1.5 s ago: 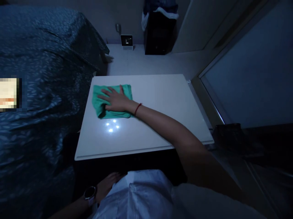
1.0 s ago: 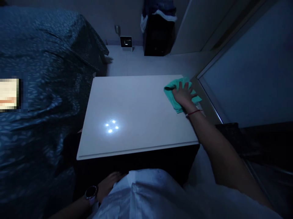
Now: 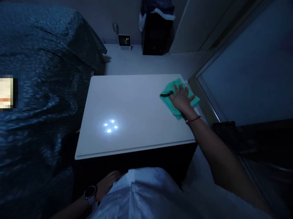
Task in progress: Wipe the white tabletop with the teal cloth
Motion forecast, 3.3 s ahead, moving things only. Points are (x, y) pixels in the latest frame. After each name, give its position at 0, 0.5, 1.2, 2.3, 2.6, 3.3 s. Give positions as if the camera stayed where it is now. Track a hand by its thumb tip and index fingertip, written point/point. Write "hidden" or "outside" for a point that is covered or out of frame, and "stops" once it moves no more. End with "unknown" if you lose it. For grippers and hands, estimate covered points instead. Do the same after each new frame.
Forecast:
teal cloth: (179, 98) (111, 117) (186, 108) (175, 118) (179, 125) (133, 136)
right hand: (170, 94)/(172, 86) (96, 123)/(99, 106) (176, 104)/(179, 95) (164, 118)/(162, 105) (167, 120)/(171, 110) (120, 149)/(120, 128)

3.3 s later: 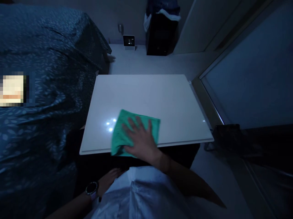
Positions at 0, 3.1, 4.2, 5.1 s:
teal cloth: (136, 134) (136, 105) (150, 98) (166, 119)
right hand: (122, 146)/(123, 125) (131, 112)/(120, 103) (144, 102)/(136, 92) (154, 126)/(150, 109)

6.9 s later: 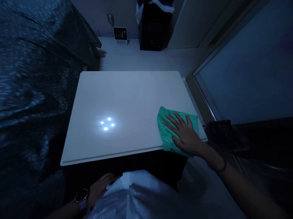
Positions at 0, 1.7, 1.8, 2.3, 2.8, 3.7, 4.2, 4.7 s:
teal cloth: (178, 131) (171, 85) (139, 82) (84, 117) (162, 80) (125, 93) (142, 88) (93, 137)
right hand: (170, 135)/(160, 122) (158, 78)/(162, 73) (127, 79)/(129, 70) (76, 123)/(64, 116) (152, 75)/(155, 67) (118, 96)/(112, 85) (131, 88)/(131, 78) (92, 143)/(74, 136)

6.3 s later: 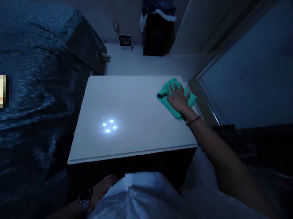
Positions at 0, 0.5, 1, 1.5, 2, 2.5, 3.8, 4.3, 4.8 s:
teal cloth: (176, 99) (141, 133) (180, 97) (149, 141) (186, 106) (192, 132) (83, 136) (135, 85) (88, 148)
right hand: (166, 96)/(166, 86) (136, 139)/(123, 130) (176, 95)/(176, 86) (143, 150)/(132, 136) (182, 104)/(181, 95) (187, 130)/(186, 117) (78, 145)/(59, 142) (120, 87)/(124, 74) (85, 160)/(64, 157)

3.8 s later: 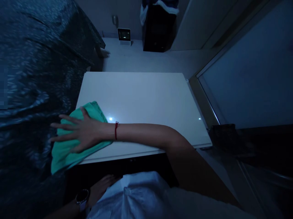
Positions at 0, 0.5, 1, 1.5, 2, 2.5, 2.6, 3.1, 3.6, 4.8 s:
teal cloth: (80, 136) (134, 82) (85, 148) (134, 82) (105, 133) (152, 85) (157, 84) (133, 141) (175, 83) (185, 100)
right hand: (74, 145)/(54, 143) (118, 84)/(123, 70) (81, 161)/(59, 158) (125, 83)/(122, 72) (99, 144)/(87, 129) (141, 87)/(140, 77) (147, 81)/(148, 72) (128, 156)/(114, 140) (167, 77)/(170, 71) (181, 98)/(181, 88)

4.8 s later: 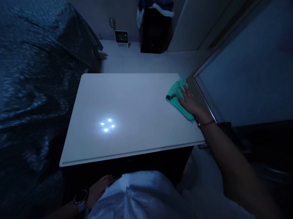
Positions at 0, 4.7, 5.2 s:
teal cloth: (181, 99) (168, 91) (86, 146)
right hand: (177, 98)/(177, 88) (157, 87)/(162, 79) (79, 158)/(66, 147)

